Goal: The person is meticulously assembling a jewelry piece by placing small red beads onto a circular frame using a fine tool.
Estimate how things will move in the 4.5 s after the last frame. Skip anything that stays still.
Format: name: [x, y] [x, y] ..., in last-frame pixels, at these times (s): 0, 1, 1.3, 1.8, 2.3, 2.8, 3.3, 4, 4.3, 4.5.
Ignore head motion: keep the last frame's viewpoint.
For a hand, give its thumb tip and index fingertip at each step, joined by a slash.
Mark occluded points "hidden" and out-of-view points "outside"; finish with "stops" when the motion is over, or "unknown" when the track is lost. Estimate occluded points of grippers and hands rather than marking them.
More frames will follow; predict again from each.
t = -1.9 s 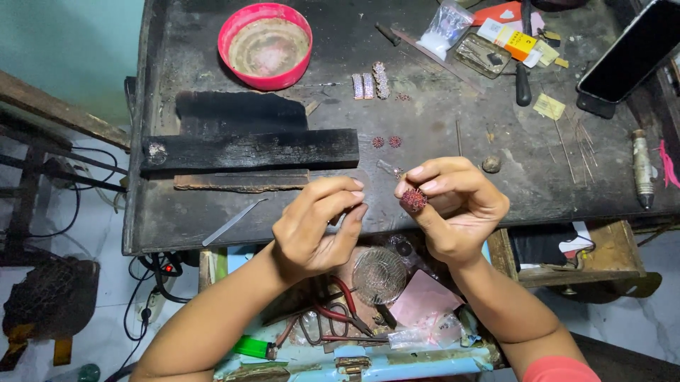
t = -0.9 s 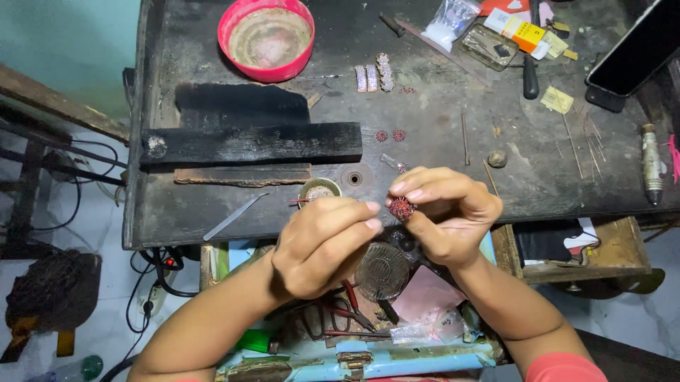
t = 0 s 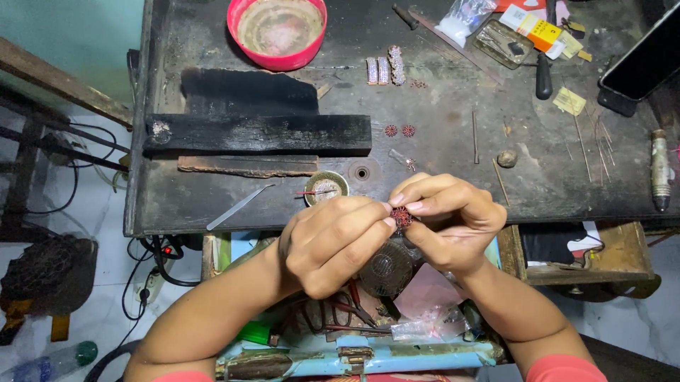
round red-beaded jewelry piece: [401, 218] [399, 213] [401, 211] [405, 205] [400, 206] [396, 207] [403, 208] [404, 215] [402, 212] [404, 201]
left hand: [380, 236]/[386, 236] [381, 233]/[387, 228] [376, 233]/[390, 219] [385, 217]/[389, 211] [381, 226]/[391, 218] [377, 235]/[387, 218] [383, 225]/[387, 214] [382, 228]/[389, 217] [382, 222]/[390, 214] [381, 214]/[385, 206]
right hand: [395, 221]/[411, 215] [394, 218]/[409, 210] [401, 217]/[413, 206] [400, 205]/[423, 200] [396, 211]/[414, 203] [392, 211]/[406, 205] [400, 210]/[418, 204] [400, 220]/[421, 209] [399, 220]/[417, 207] [401, 205]/[421, 197]

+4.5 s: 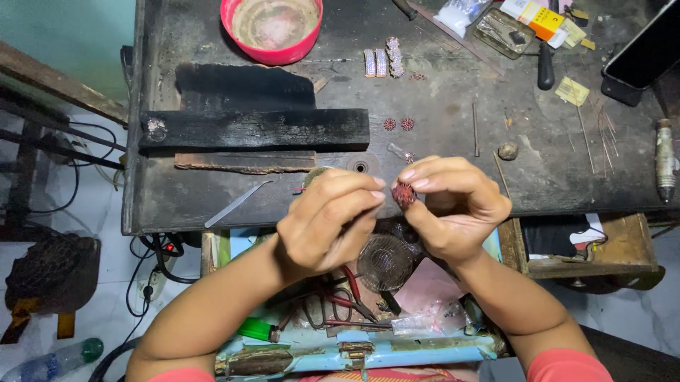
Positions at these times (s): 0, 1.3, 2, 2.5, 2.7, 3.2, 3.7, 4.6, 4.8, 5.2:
round red-beaded jewelry piece: [403, 194] [417, 171] [418, 181] [418, 178] [420, 173] [412, 170] [399, 182] [388, 181] stops
thin red-handled pick tool: [299, 191] [299, 191] [326, 197] [325, 197] [319, 197] [303, 194] [306, 189] [312, 192] stops
left hand: [378, 208]/[382, 199] [335, 217]/[310, 176] [302, 211]/[302, 202] [300, 205]/[302, 204] [300, 205]/[302, 201] [296, 204]/[299, 202] [298, 204]/[302, 203] [304, 206]/[306, 207] stops
right hand: [399, 198]/[419, 190] [414, 172]/[445, 170] [409, 181]/[431, 185] [410, 177]/[433, 186] [421, 172]/[442, 181] [414, 174]/[429, 172] [403, 186]/[413, 179] [391, 191]/[398, 175] stops

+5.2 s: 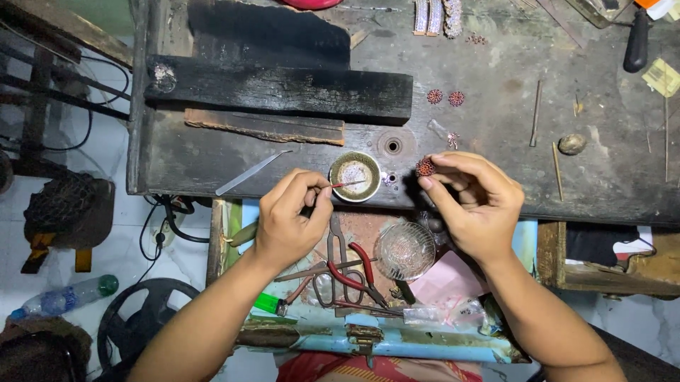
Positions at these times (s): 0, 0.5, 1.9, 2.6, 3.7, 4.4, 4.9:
round red-beaded jewelry piece: [425, 168] [423, 168] [412, 178] [441, 184] [430, 198] stops
thin red-handled pick tool: [344, 185] [345, 186] [348, 184] [396, 185] [394, 196] stops
left hand: [325, 188]/[329, 189] [325, 188]/[329, 191] [326, 186]/[330, 188] [373, 184]/[377, 186] [371, 195]/[373, 195] stops
right hand: [426, 179]/[437, 161] [423, 180]/[434, 162] [412, 185]/[421, 169] [438, 189]/[444, 178] [435, 196]/[428, 192] stops

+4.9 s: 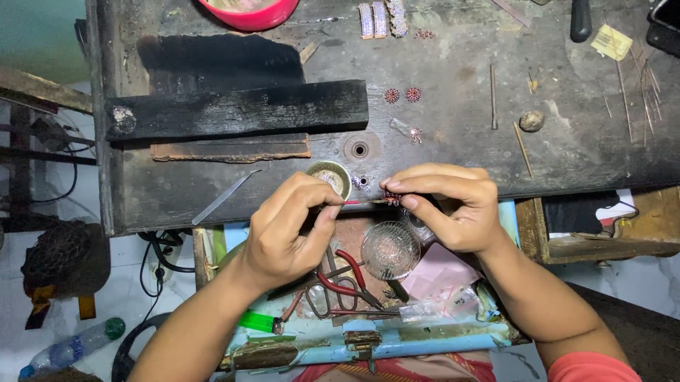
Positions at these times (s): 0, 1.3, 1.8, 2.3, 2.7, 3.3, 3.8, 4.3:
round red-beaded jewelry piece: [392, 197] [392, 194] [391, 183] [379, 185] [378, 187] [378, 199] stops
thin red-handled pick tool: [357, 202] [359, 204] [322, 185] [313, 190] [314, 192] [339, 214] stops
left hand: [333, 204]/[340, 202] [335, 213]/[345, 211] [305, 189]/[308, 187] [291, 195]/[293, 194] [292, 196]/[295, 196] [317, 224]/[320, 223] stops
right hand: [399, 195]/[390, 191] [396, 194]/[393, 189] [395, 186]/[396, 176] [381, 188]/[384, 180] [379, 190]/[383, 183] [379, 205]/[386, 197] [375, 208]/[381, 201] [376, 206]/[380, 199]

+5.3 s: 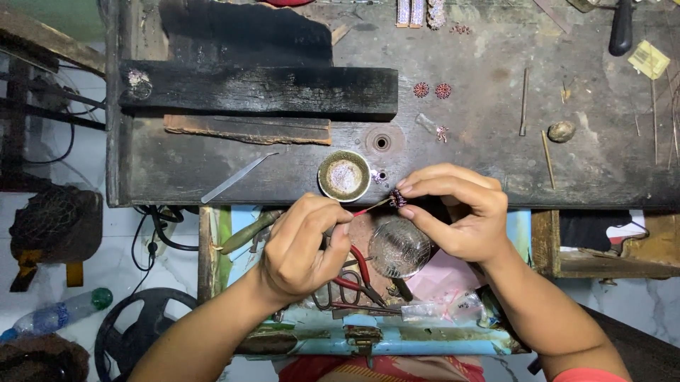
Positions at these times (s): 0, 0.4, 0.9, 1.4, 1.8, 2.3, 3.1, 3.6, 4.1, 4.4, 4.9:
round red-beaded jewelry piece: [397, 198] [397, 199] [396, 199] [396, 200] [396, 200] [396, 200] [397, 199] [401, 201] [407, 183] stops
thin red-handled pick tool: [367, 210] [367, 212] [366, 210] [364, 211] [364, 211] [364, 210] [343, 202] [333, 177] [336, 177] stops
left hand: [343, 219]/[350, 218] [345, 218]/[351, 220] [345, 218]/[350, 219] [341, 217]/[347, 218] [342, 216]/[346, 217] [342, 216]/[348, 218] [326, 206]/[329, 206] [311, 180]/[313, 182] [315, 182]/[317, 184] stops
right hand: [399, 204]/[404, 197] [397, 204]/[404, 199] [397, 205]/[402, 200] [397, 205]/[402, 200] [397, 206]/[402, 200] [396, 206]/[402, 199] [401, 203]/[404, 194] [404, 206]/[408, 201] [410, 189]/[418, 177] stops

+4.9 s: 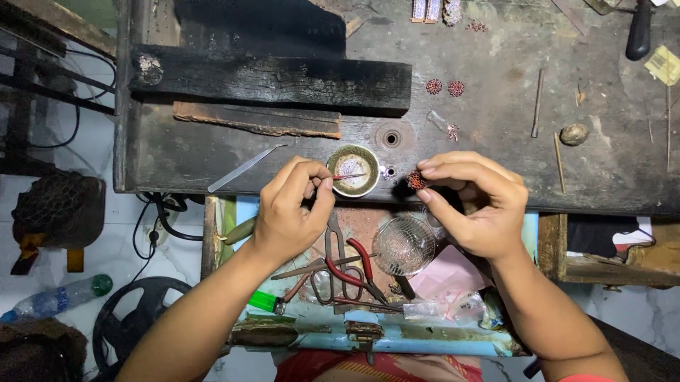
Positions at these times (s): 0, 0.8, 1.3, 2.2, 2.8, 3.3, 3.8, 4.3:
round red-beaded jewelry piece: [415, 180] [412, 184] [411, 185] [407, 198] [407, 199] [406, 198] [408, 190] [406, 192]
thin red-handled pick tool: [346, 176] [346, 179] [348, 177] [368, 208] [372, 210] [372, 210] [345, 175] [344, 176]
left hand: [326, 179]/[328, 181] [326, 180]/[328, 186] [325, 179]/[329, 185] [348, 214]/[347, 213] [349, 216]/[350, 216] [347, 217]/[350, 215] [322, 179]/[323, 179] [323, 179]/[324, 180]
right hand: [418, 185]/[427, 177] [413, 189]/[422, 181] [410, 190]/[419, 182] [407, 204]/[411, 198] [408, 204]/[409, 198] [408, 202]/[410, 196] [411, 195]/[413, 189] [410, 194]/[413, 189]

